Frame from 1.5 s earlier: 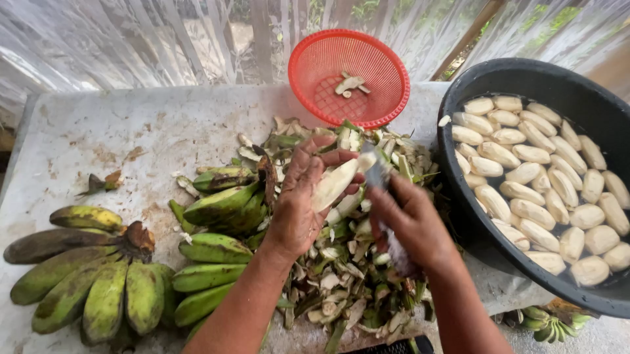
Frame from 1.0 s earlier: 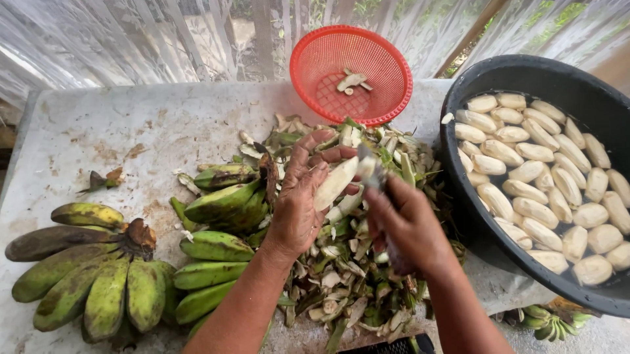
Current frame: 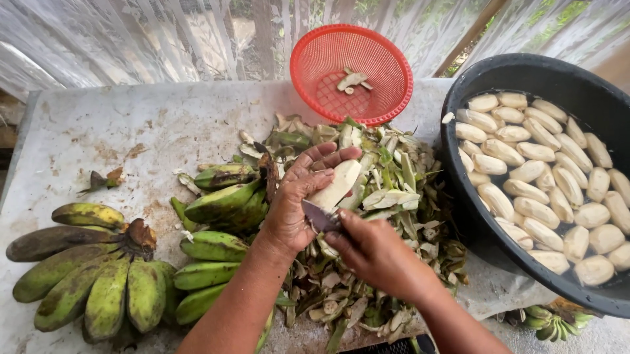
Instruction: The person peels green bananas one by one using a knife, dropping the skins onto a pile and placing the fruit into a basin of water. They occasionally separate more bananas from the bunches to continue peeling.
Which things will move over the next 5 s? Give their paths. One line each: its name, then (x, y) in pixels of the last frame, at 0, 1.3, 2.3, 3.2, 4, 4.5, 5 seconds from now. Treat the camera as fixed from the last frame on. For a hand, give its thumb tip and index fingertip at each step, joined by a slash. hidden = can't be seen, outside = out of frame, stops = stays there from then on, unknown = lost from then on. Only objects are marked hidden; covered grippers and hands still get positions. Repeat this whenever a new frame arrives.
large steel knife: (323, 218) (323, 223) (371, 199) (394, 186) (352, 201) (356, 173) (348, 207)
left hand: (327, 174)/(332, 145) (325, 169)/(327, 151) (321, 169)/(321, 141) (334, 176)/(326, 148) (316, 163)/(330, 138) (319, 157)/(339, 148) (305, 150)/(333, 148)
right hand: (329, 237)/(333, 242) (332, 240)/(338, 250) (378, 214)/(365, 187) (388, 198)/(393, 157) (365, 229)/(360, 191) (369, 182)/(370, 193) (365, 213)/(363, 223)

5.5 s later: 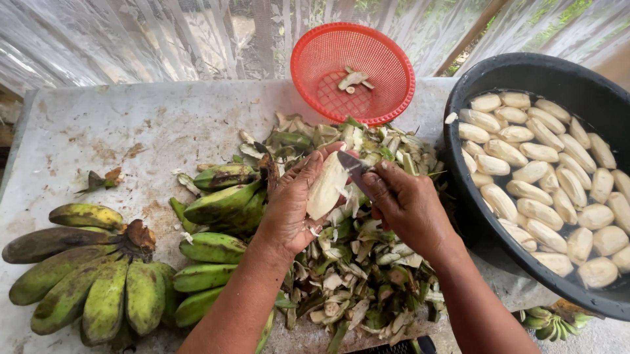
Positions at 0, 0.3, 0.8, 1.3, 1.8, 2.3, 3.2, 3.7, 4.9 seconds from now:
large steel knife: (355, 170) (322, 221) (339, 198) (357, 181) (360, 190) (336, 221) (364, 173) (357, 175) (384, 232)
peeled pale banana: (328, 186) (326, 182) (328, 192) (327, 198) (327, 195) (328, 193) (330, 197) (329, 198) (316, 174)
left hand: (315, 155)/(339, 146) (293, 144)/(338, 146) (290, 147)/(340, 155) (288, 151)/(342, 157) (275, 148)/(339, 154) (276, 147)/(341, 154) (326, 164)/(342, 159) (327, 164)/(342, 156) (304, 154)/(296, 129)
right hand: (367, 178)/(369, 189) (343, 227)/(349, 230) (354, 207)/(356, 210) (368, 190)/(372, 197) (374, 193)/(370, 202) (355, 230)/(348, 227) (374, 186)/(373, 191) (374, 187)/(374, 192) (379, 251)/(365, 213)

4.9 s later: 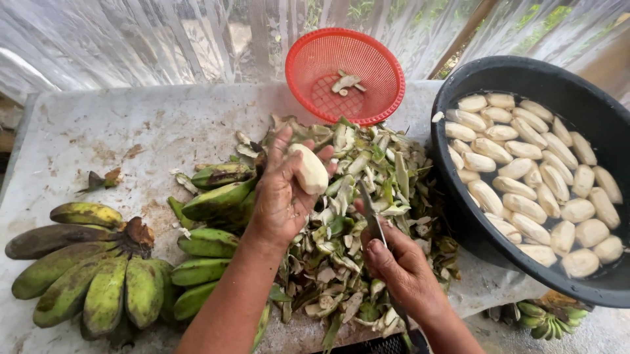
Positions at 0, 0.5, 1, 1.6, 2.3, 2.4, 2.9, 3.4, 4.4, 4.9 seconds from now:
large steel knife: (373, 224) (383, 224) (491, 236) (413, 233) (423, 246) (424, 240) (401, 215) (426, 206) (418, 215) (386, 206)
peeled pale banana: (308, 169) (353, 193) (510, 170) (490, 174) stops
small bunch of green bananas: (222, 203) (222, 203) (222, 203) (249, 203) (226, 165) (215, 172) (335, 211) (303, 232) (242, 183) (242, 183)
single green banana: hidden hidden hidden hidden hidden hidden (375, 220) (390, 226) (384, 203) (366, 145)
left hand: (297, 150)/(290, 127) (339, 172)/(346, 166) (302, 151)/(307, 142) (255, 180)/(256, 168) (238, 193)/(217, 159) (219, 178)/(202, 154) (320, 185)/(313, 169) (298, 191)/(309, 173) (321, 167)/(317, 147) (373, 181)/(364, 145)
right hand: (368, 242)/(356, 207) (395, 188)/(373, 182) (542, 201)/(506, 178) (422, 229)/(376, 193) (444, 221)/(406, 199) (430, 226)/(393, 204) (374, 238)/(378, 206) (413, 248)/(396, 204) (409, 213)/(395, 204) (375, 223)/(389, 184)

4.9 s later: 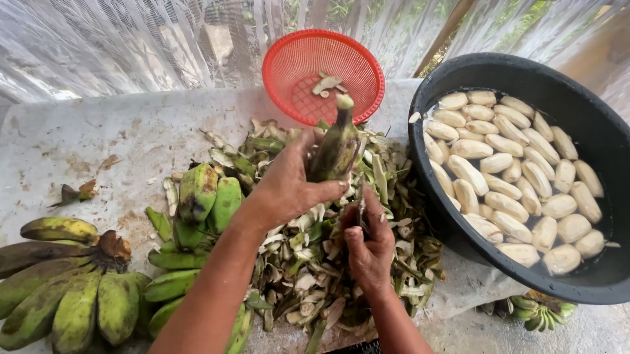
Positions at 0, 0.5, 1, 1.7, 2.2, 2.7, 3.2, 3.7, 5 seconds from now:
large steel knife: (361, 211) (353, 197) (354, 210) (355, 202) (362, 216) (384, 226) (402, 228) (340, 215) (365, 215)
single green banana: (336, 150) (341, 177) (345, 184) (347, 201) (349, 214) (342, 202) (308, 175) (327, 175) (321, 173)
left hand: (344, 188)/(335, 151) (349, 198)/(335, 158) (351, 211)/(339, 171) (354, 225)/(344, 184) (348, 240)/(364, 198) (351, 231)/(369, 189) (281, 143)/(322, 165) (302, 161)/(336, 170) (306, 173)/(333, 161)
right hand: (350, 229)/(365, 188) (360, 223)/(372, 169) (365, 232)/(360, 189) (368, 225)/(360, 185) (381, 235)/(370, 215) (405, 208)/(367, 186) (420, 189)/(366, 176) (338, 235)/(367, 179) (375, 211)/(368, 179)

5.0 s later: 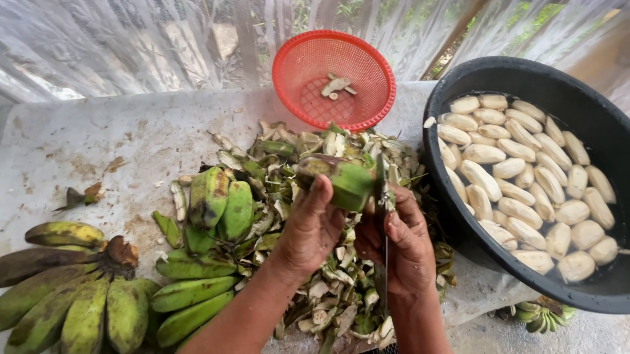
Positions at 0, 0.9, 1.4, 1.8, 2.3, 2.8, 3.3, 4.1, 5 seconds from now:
large steel knife: (383, 226) (410, 240) (355, 233) (352, 233) (360, 239) (348, 229) (351, 232) (393, 236) (332, 217)
single green banana: (337, 182) (338, 182) (341, 186) (339, 189) (334, 184) (328, 185) (332, 189) (308, 194) (316, 188)
left hand: (323, 184)/(348, 169) (319, 170)/(339, 157) (323, 167)/(340, 166) (321, 168)/(337, 157) (323, 170)/(330, 161) (306, 170)/(305, 156) (316, 172)/(326, 166) (285, 178)/(302, 166) (288, 168)/(318, 161)
right hand: (394, 223)/(385, 188) (408, 224)/(407, 180) (357, 256)/(368, 197) (355, 254)/(361, 200) (362, 231)/(359, 200) (355, 247)/(356, 181) (350, 221)/(343, 184) (379, 228)/(385, 179) (340, 240)/(335, 202)

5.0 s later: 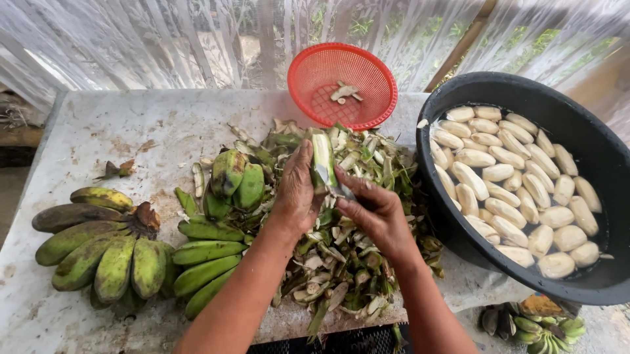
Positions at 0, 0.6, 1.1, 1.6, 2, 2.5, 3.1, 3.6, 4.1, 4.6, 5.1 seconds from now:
large steel knife: (333, 187) (382, 181) (328, 180) (352, 209) (347, 189) (351, 209) (382, 205) (326, 205) (340, 199) (350, 220) (340, 189)
single green banana: (322, 161) (317, 152) (315, 144) (321, 152) (319, 153) (327, 157) (306, 156) (308, 166) (314, 168) (317, 165) (320, 162)
left hand: (300, 141)/(325, 141) (309, 134)/(321, 129) (297, 133)/(314, 124) (305, 141)/(318, 128) (308, 149)/(317, 128) (323, 160)/(318, 131) (283, 155)/(296, 134) (293, 156)/(301, 137) (304, 159)/(309, 135) (313, 162)/(309, 129) (330, 180)/(325, 137)
right hand: (338, 205)/(337, 176) (375, 166)/(372, 136) (328, 199)/(336, 155) (354, 188)/(341, 166) (342, 189)/(337, 151) (358, 181)/(345, 165) (401, 177)/(385, 177) (325, 224)/(336, 170) (343, 212)/(341, 182) (361, 195)/(351, 183) (340, 193)/(339, 148)

